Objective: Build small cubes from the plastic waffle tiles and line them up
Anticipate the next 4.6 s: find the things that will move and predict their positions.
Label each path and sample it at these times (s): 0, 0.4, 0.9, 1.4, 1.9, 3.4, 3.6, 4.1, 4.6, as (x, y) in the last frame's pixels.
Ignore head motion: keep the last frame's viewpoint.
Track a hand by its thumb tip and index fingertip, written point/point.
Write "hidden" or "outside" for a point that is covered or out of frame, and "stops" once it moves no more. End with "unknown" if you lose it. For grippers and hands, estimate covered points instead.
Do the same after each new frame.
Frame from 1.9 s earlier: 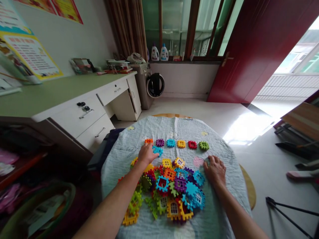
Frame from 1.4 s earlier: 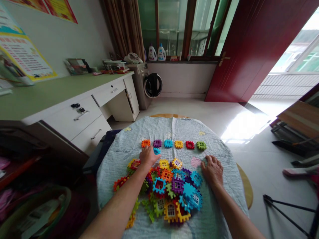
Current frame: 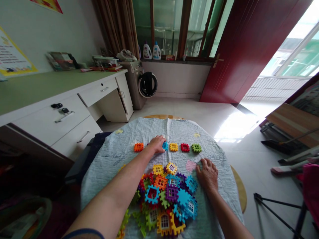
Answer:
red waffle tile: hidden hidden hidden (123, 176) (123, 176) (134, 175) (134, 175) (134, 175) (138, 172)
left hand: (163, 151)/(166, 145) (163, 152)/(166, 143) (146, 155)/(149, 145) (120, 186)/(121, 176) (122, 179)/(123, 172) (131, 167)/(136, 162) (127, 178)/(130, 168) (127, 184)/(130, 170) (138, 178)/(140, 167)

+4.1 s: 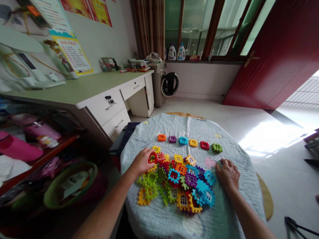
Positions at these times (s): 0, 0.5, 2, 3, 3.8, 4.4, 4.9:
red waffle tile: (160, 157) (162, 156) (186, 146) (200, 154) (204, 144) stops
left hand: (153, 163)/(156, 153) (162, 161)/(163, 153) (145, 149)/(146, 145) stops
right hand: (218, 164)/(221, 161) (218, 164)/(221, 161) (184, 151)/(185, 144) (199, 159)/(200, 153) (206, 147)/(206, 141) (204, 148)/(203, 140) (214, 165)/(212, 160)

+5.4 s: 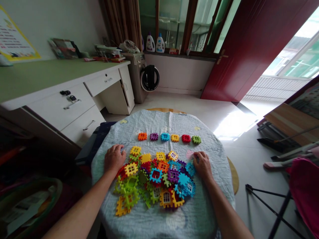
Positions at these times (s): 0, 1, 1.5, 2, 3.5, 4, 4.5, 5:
solid blue waffle tile: (183, 180) hidden hidden hidden (180, 171) (203, 159) (192, 165) (194, 160)
yellow open-center waffle tile: (177, 200) hidden hidden (179, 173) hidden hidden hidden hidden
right hand: (195, 157)/(193, 155) (172, 205)/(171, 175) (180, 172)/(180, 166) (190, 167)/(186, 161) (180, 173)/(178, 166) (200, 162)/(203, 155) (197, 173)/(190, 158) (192, 162)/(189, 155)

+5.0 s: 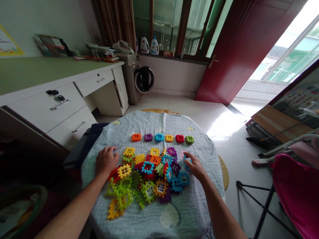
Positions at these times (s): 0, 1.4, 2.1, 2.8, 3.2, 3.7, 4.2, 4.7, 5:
solid blue waffle tile: (187, 159) (192, 166) (165, 139) (160, 136) stops
right hand: (186, 161)/(183, 154) (192, 170)/(189, 157) (165, 143)/(163, 135) (162, 139)/(162, 129) (173, 169)/(172, 160) (174, 171)/(173, 160) (170, 161)/(169, 155) (179, 156)/(180, 156) (180, 166)/(181, 166)

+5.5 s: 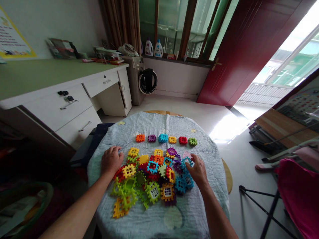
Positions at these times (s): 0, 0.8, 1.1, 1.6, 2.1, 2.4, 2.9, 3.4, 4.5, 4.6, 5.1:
blue window waffle tile: (187, 163) (187, 164) (185, 166) (185, 160) (166, 136) (163, 136) stops
purple window waffle tile: hidden hidden hidden hidden (178, 167) (178, 167) (178, 167) (178, 167) (186, 160) stops
right hand: (187, 162)/(189, 156) (186, 165)/(188, 158) (183, 168)/(186, 160) (183, 162)/(186, 154) (166, 140)/(165, 131) (164, 141)/(162, 131) (164, 142)/(160, 132) (170, 150)/(170, 147) (189, 159)/(187, 156) (191, 160)/(189, 157) (171, 186)/(168, 171)

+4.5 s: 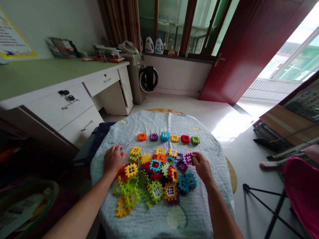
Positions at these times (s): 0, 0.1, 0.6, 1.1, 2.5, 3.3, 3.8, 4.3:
yellow open-center waffle tile: (173, 174) (173, 174) (174, 175) (181, 166) (175, 138) stops
right hand: (192, 158)/(190, 155) (194, 158)/(192, 155) (174, 185)/(171, 170) (176, 172)/(177, 164) (176, 142)/(177, 136) (181, 143)/(180, 137) (195, 159)/(193, 158) (185, 164)/(188, 156)

